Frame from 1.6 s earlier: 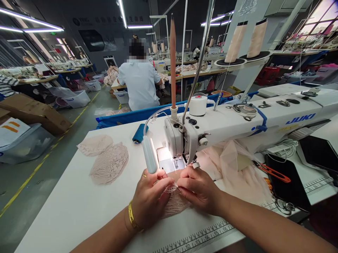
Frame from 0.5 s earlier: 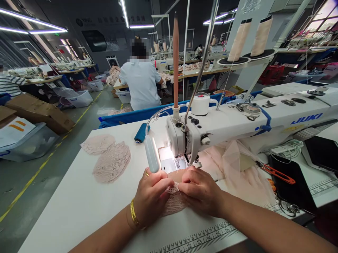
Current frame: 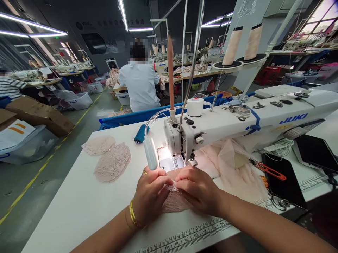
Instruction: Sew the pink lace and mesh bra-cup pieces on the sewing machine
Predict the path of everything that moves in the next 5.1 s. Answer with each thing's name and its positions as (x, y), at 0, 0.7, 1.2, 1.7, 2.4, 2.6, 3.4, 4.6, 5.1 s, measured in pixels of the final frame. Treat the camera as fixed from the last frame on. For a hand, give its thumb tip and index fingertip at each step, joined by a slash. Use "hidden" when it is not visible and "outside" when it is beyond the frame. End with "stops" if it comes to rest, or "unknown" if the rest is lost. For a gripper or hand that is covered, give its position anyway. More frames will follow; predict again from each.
pink lace piece with scalloped trim: (174, 197) (188, 207) (189, 203) (192, 193) (186, 179) (189, 177) (181, 175) (181, 173) (180, 171)
left hand: (165, 183)/(172, 186) (176, 177)/(175, 179) (178, 178)/(179, 179) (177, 176)/(179, 171) (171, 175)/(180, 171) (174, 174)/(177, 173) (176, 180)/(179, 183) (173, 177)/(178, 180) (172, 170)/(177, 171)
right hand: (183, 189)/(176, 191) (181, 170)/(183, 174) (182, 176)/(178, 178) (185, 168)/(180, 169) (183, 177)/(184, 179) (187, 164)/(185, 167) (181, 189)/(185, 187) (182, 179)/(184, 180) (182, 174)/(180, 170)

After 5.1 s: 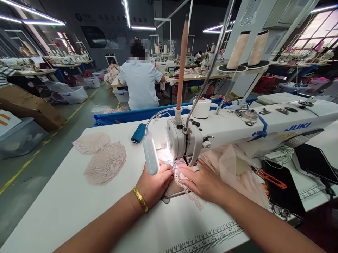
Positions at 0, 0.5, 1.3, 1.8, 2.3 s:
pink lace piece with scalloped trim: (179, 174) (176, 171) (169, 169) (167, 167) (170, 169)
left hand: (172, 174)/(176, 175) (166, 161)/(170, 162) (172, 193)/(171, 191) (176, 195)/(176, 192) (176, 192)/(179, 194)
right hand: (181, 178)/(179, 173) (184, 177)/(180, 171) (182, 184)/(177, 187) (187, 185)/(181, 188) (189, 185)/(184, 188)

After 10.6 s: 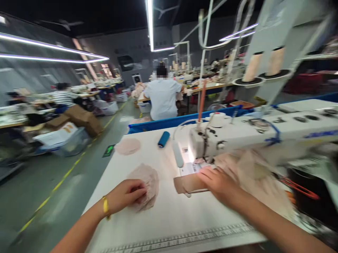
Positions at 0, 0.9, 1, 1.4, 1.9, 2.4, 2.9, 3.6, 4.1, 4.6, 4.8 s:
pleated pink lace bra cup: (144, 187) (147, 199) (147, 199) (145, 212) (148, 212) (145, 214) stops
thread snips with black blades: hidden hidden hidden (167, 190) (176, 178) (153, 198) (151, 200) (148, 205) (147, 204) (147, 207) (147, 208)
left hand: (145, 191)/(141, 202) (136, 187)/(140, 187) (137, 189)/(140, 191) (136, 197)/(142, 196) (139, 198)/(143, 197) (140, 198)/(143, 195) (143, 200)/(146, 197) (147, 207)/(145, 208) (147, 206)/(144, 209) (149, 209)/(144, 213) (148, 211)/(143, 214)

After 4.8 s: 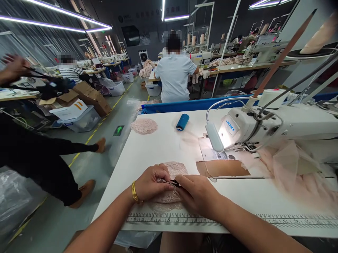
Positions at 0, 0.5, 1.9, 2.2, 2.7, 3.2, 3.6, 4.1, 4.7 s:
thread snips with black blades: (174, 183) (182, 181) (182, 176) (180, 177) (179, 181) (193, 174) (184, 185) (192, 170) (188, 170)
left hand: (177, 187)/(170, 188) (171, 194)/(169, 193) (176, 176)/(179, 175) (178, 178)/(181, 177) (181, 183)/(178, 184) (163, 182)/(161, 184) (158, 158)/(157, 156) (174, 175)/(179, 167) (180, 171)/(183, 171)
right hand: (179, 186)/(180, 192) (182, 185)/(184, 187) (185, 177)/(189, 182) (186, 176)/(187, 183) (184, 181)/(189, 189) (188, 178)/(185, 171) (190, 187)/(188, 187) (186, 172)/(189, 174) (190, 171)/(189, 172)

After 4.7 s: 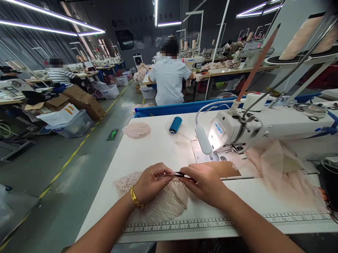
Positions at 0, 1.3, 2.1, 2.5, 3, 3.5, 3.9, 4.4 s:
thread snips with black blades: (181, 175) (178, 179) (178, 180) (177, 180) (176, 181) (176, 184) stops
left hand: (172, 177)/(175, 177) (175, 180)/(176, 183) (176, 180)/(176, 183) (178, 184)/(176, 184) (178, 184)/(173, 187) (179, 186)/(172, 190) (179, 187)/(172, 191) (180, 188)/(173, 192)
right hand: (182, 177)/(182, 177) (182, 179)/(184, 182) (182, 179)/(183, 182) (180, 182)/(182, 186) (181, 181)/(182, 186) (180, 184)/(185, 191) (180, 185)/(182, 189) (180, 187)/(188, 195)

